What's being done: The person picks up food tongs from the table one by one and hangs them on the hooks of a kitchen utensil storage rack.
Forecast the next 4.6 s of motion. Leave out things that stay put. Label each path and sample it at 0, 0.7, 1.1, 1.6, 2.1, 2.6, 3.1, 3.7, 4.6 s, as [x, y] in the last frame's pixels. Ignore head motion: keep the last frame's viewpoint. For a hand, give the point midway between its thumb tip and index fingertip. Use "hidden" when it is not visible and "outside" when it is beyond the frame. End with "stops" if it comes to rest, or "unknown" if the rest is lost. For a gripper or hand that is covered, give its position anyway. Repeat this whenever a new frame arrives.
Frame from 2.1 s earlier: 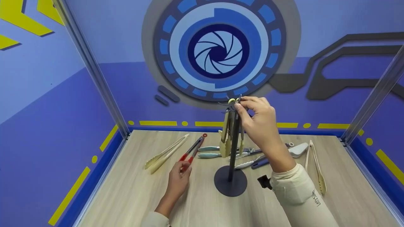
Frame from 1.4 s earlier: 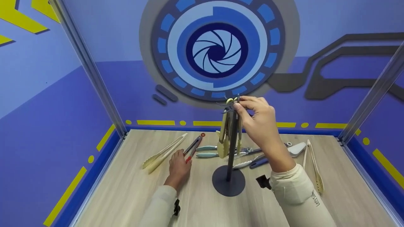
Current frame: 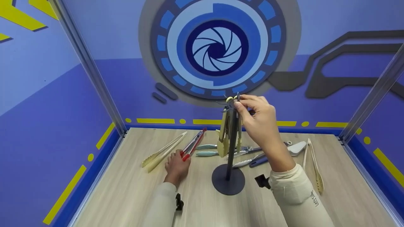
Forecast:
red-tipped steel tongs: [192, 146] [191, 145] [188, 146] [190, 142] [193, 142] [195, 138] [202, 134] [205, 133] [208, 136]
left hand: [189, 157] [188, 158] [188, 159] [191, 158] [196, 158] [199, 155] [204, 152] [206, 150] [210, 152]

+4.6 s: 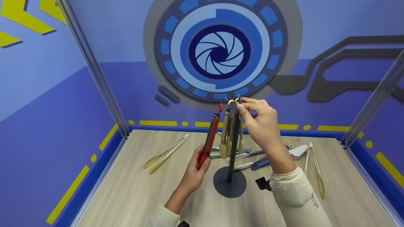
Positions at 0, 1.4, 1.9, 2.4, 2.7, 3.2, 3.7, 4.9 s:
red-tipped steel tongs: [210, 137] [219, 137] [220, 138] [221, 138] [221, 137] [223, 134] stops
left hand: [212, 154] [221, 152] [221, 151] [222, 154] [219, 156] [210, 163] [201, 169] [201, 170]

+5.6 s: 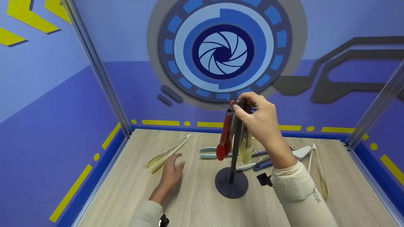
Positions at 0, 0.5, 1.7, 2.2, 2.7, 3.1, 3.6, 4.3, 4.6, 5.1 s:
cream plastic tongs: [168, 153] [169, 152] [171, 155] [171, 155] [172, 155] [171, 153] [176, 144] [180, 140] [184, 138] [190, 134]
left hand: [185, 160] [169, 156] [171, 165] [172, 165] [173, 165] [171, 164] [177, 161] [184, 159] [189, 159] [194, 156]

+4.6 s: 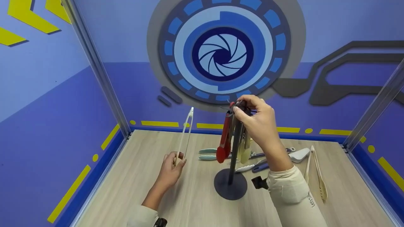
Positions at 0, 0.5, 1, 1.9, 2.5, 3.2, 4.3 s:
cream plastic tongs: [184, 139] [190, 136] [200, 135] [209, 135] [213, 135] [222, 135] [226, 137]
left hand: [188, 160] [194, 158] [204, 159] [210, 159] [211, 160] [220, 160] [224, 155]

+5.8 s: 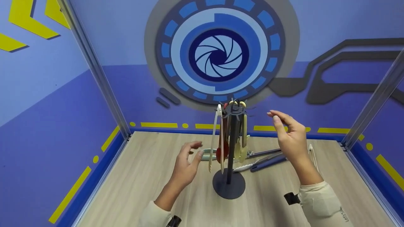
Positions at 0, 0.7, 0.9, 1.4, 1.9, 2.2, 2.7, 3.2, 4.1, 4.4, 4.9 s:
left hand: [205, 149] [236, 102] [243, 103] stops
right hand: [273, 117] [276, 134] [279, 136] [279, 139] [272, 144] [269, 147] [260, 146] [244, 148] [241, 157] stops

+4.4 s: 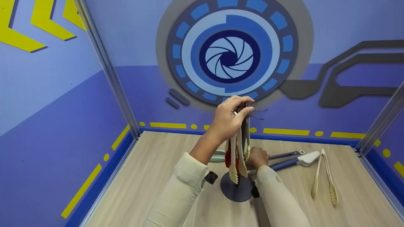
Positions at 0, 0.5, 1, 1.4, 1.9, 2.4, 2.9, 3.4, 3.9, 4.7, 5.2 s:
mint-tipped steel tongs: [231, 156] [231, 155] [233, 154] [235, 152] [248, 149] [254, 147] [258, 146] [259, 144] [258, 137] [258, 131] [257, 131]
right hand: [248, 159] [249, 159] [252, 155] [250, 149] [255, 143] [261, 138] [263, 134] [263, 131] [264, 122] [263, 114] [261, 115]

